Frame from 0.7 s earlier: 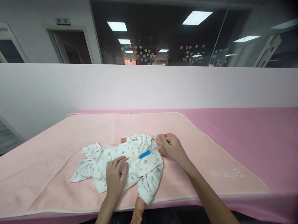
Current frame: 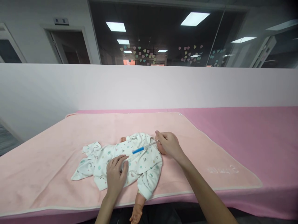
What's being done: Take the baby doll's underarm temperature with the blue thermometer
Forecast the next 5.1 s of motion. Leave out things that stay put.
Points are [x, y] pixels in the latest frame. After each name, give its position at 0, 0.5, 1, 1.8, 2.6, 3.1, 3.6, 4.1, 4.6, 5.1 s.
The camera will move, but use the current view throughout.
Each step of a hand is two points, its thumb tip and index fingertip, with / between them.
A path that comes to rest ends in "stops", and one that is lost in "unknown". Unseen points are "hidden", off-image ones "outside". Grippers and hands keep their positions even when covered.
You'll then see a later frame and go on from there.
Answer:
blue-tipped thermometer: [145, 147] [167, 143] [175, 167] stops
left hand: [127, 162]/[129, 158] [125, 162]/[126, 159] [145, 146]/[147, 143] [146, 149]/[149, 148] [137, 154]/[138, 151] [136, 156]/[136, 155] [136, 157]/[138, 155] [137, 157]/[139, 156] [132, 160]/[133, 157] [127, 165]/[129, 161]
right hand: [155, 133]/[163, 144] [167, 138]/[175, 149] [185, 157]/[188, 166] [151, 150]/[150, 140] [143, 154]/[138, 149] [141, 156]/[137, 151] [141, 155]/[137, 153] [141, 155]/[138, 153] [142, 155]/[139, 151] [140, 159]/[136, 153]

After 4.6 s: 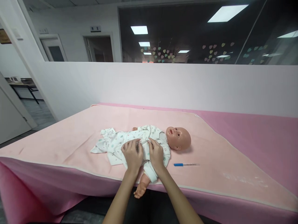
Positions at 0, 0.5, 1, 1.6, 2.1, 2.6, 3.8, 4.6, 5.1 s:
blue-tipped thermometer: [186, 165] [186, 165] [186, 165] [186, 165] [182, 165] [174, 136] hidden hidden hidden
left hand: [140, 144]/[141, 142] [135, 147]/[137, 144] [133, 147]/[136, 144] [131, 144]/[133, 142] [159, 137]/[160, 136] unknown
right hand: [150, 142]/[147, 139] [148, 145]/[144, 139] [136, 146]/[137, 146] [159, 147]/[154, 141] [195, 165]/[190, 162] [186, 142]/[179, 141] [169, 133]/[165, 133] [181, 125]/[172, 130] [186, 125]/[182, 126]

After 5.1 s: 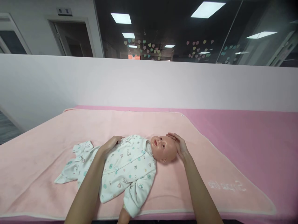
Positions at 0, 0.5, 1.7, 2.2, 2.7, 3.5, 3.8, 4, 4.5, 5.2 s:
blue-tipped thermometer: hidden hidden hidden hidden [147, 143] [172, 177] stops
white patterned baby onesie: [121, 166] [121, 166] [121, 167] [118, 167] [115, 167] [115, 167] [116, 166] stops
left hand: [123, 142]/[128, 142] [126, 142]/[129, 138] [132, 134]/[134, 136] [130, 133]/[130, 133] [147, 155]/[148, 153] [140, 140]/[143, 141] [138, 138]/[139, 137] [140, 142]/[140, 140] [143, 148]/[145, 143] [142, 150]/[145, 151]
right hand: [174, 134]/[169, 134] [169, 135]/[164, 136] [155, 134]/[152, 138] [145, 143]/[142, 145] [161, 148]/[159, 146] [183, 174]/[181, 175] [153, 160]/[151, 160] [144, 153]/[140, 147] [145, 154]/[146, 151] [143, 153]/[146, 150]

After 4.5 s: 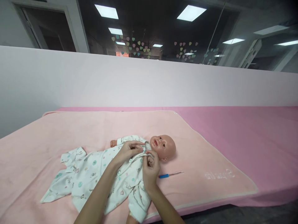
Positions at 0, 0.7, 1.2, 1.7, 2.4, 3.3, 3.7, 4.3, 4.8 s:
white patterned baby onesie: [116, 172] [117, 170] [117, 171] [119, 169] [121, 173] stops
left hand: [144, 150]/[145, 144] [143, 152]/[146, 152] [141, 153]/[145, 147] [140, 159]/[142, 150] [121, 170]/[126, 161] [129, 168]/[131, 162] [129, 169]/[130, 163] [130, 165]/[130, 162] [128, 169]/[128, 171]
right hand: [146, 155]/[147, 152] [144, 154]/[146, 151] [146, 156]/[143, 154] [145, 155]/[144, 152] [134, 165]/[129, 161] [137, 163]/[129, 161] [137, 162]/[130, 162] stops

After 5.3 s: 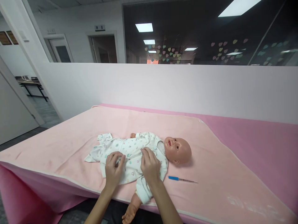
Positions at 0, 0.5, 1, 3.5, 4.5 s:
blue-tipped thermometer: [182, 180] [182, 180] [182, 180] [190, 180] [175, 129]
left hand: [123, 156]/[124, 158] [131, 160]/[131, 155] [130, 160]/[132, 158] [132, 146]/[136, 134] [129, 151]/[133, 153]
right hand: [146, 155]/[140, 149] [135, 155]/[135, 157] [137, 155]/[136, 158] [202, 169]/[204, 177] [181, 129]/[180, 128]

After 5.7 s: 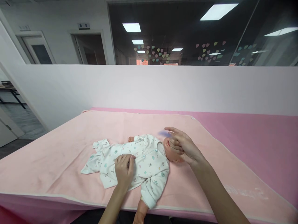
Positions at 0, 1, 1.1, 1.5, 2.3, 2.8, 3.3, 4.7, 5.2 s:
blue-tipped thermometer: [169, 136] [157, 144] [157, 141] [170, 139] [186, 176] stops
left hand: [132, 158]/[135, 161] [132, 158]/[136, 161] [132, 158]/[136, 161] [132, 158]/[136, 160] [159, 151]/[160, 149] [152, 156]/[155, 156] [151, 155]/[151, 158] [146, 160]/[148, 157] [143, 162]/[143, 161]
right hand: [169, 133]/[166, 129] [167, 133]/[165, 133] [168, 132]/[166, 132] [169, 133]/[166, 133] [197, 169]/[194, 167] [160, 157]/[154, 149] [157, 154]/[155, 147] [158, 157]/[153, 149] [149, 163]/[143, 158]

